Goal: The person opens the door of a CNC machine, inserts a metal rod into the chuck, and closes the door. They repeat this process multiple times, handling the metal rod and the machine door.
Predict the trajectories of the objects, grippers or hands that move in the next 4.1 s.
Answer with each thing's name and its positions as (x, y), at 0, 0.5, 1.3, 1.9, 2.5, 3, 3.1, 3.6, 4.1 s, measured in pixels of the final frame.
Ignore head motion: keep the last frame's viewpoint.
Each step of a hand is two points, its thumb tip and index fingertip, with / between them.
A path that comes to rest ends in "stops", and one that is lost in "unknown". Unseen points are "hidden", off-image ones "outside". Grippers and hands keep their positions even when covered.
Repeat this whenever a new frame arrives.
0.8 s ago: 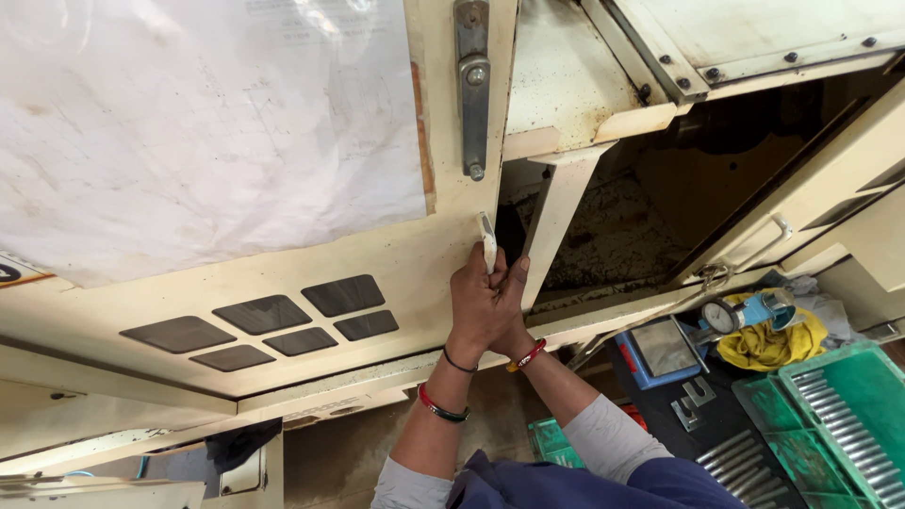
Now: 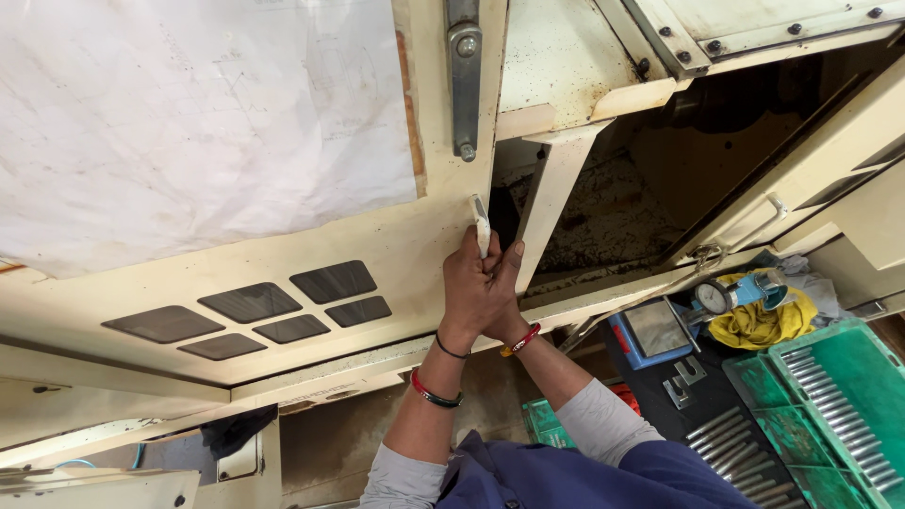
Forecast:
cream sliding machine door: (257, 198) (260, 197) (261, 197) (262, 197) (262, 198) (258, 201) (256, 201) (233, 220) (176, 252)
left hand: (518, 245)/(495, 248) (521, 244)/(496, 247) (521, 243)/(497, 244) (522, 243)/(497, 247) (521, 245)/(497, 242) (516, 247)/(489, 247) (515, 248)/(487, 249) (484, 266)/(456, 272) (420, 281)/(397, 304)
right hand: (453, 293)/(476, 244) (451, 291)/(485, 230) (452, 295)/(475, 245) (453, 295)/(474, 248) (454, 300)/(465, 262) (453, 308)/(461, 280) (451, 310)/(460, 284) (445, 308)/(450, 284) (396, 329)/(394, 298)

